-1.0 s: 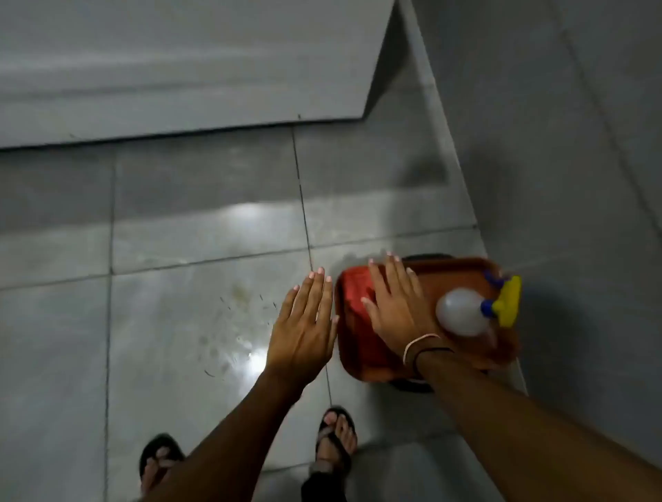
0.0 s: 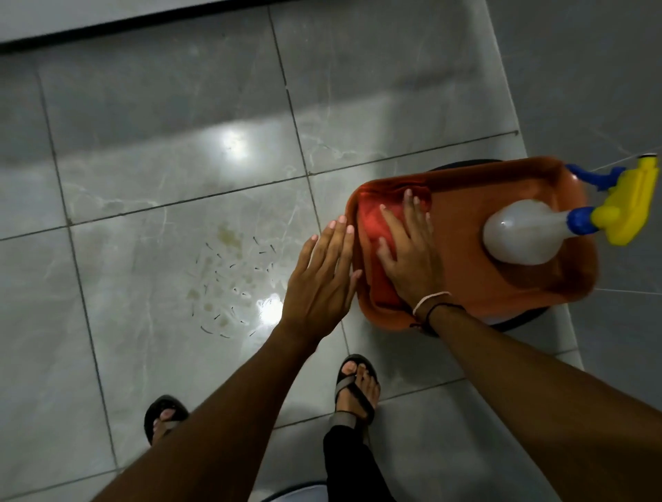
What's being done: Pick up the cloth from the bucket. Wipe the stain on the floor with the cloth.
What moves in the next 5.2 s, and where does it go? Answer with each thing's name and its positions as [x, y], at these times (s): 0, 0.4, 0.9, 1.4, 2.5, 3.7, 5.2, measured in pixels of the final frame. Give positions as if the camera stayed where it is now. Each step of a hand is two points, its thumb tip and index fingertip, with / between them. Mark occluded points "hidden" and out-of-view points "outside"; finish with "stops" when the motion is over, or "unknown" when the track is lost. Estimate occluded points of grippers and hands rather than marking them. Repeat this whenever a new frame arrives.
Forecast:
red cloth: [389, 240] [394, 210] [283, 281] [196, 243] [247, 238] [228, 239] [242, 327]
left hand: [354, 268]/[344, 228] [274, 282]/[257, 237] [159, 329]/[140, 306] [151, 337]/[137, 315] stops
right hand: [383, 238]/[387, 206] [415, 213]/[407, 177] [290, 294]/[287, 274] [195, 253]/[190, 230] [246, 244]/[243, 221] [226, 245]/[218, 224] [248, 328]/[234, 323]

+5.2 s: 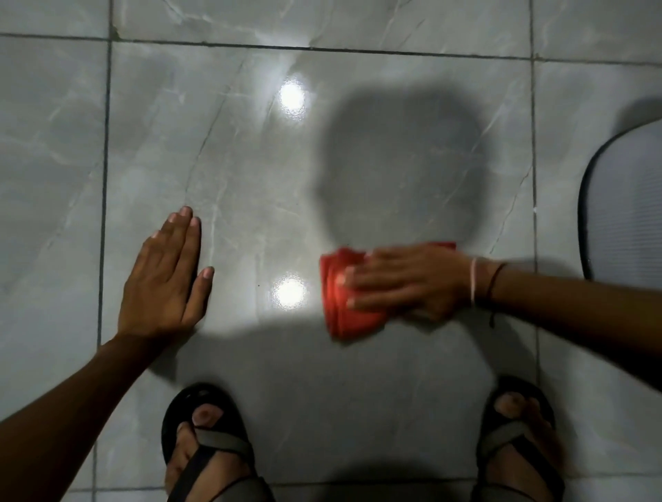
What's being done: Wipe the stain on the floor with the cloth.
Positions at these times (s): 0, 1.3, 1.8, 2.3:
red cloth: [367, 290] [395, 139] [401, 178] [422, 226]
left hand: [203, 266]/[187, 216] [206, 266]/[186, 216] [205, 267]/[188, 217] [269, 257]/[229, 182]
right hand: [384, 293]/[352, 280] [393, 163]/[378, 129] [410, 206]/[389, 175] [456, 273]/[428, 209]

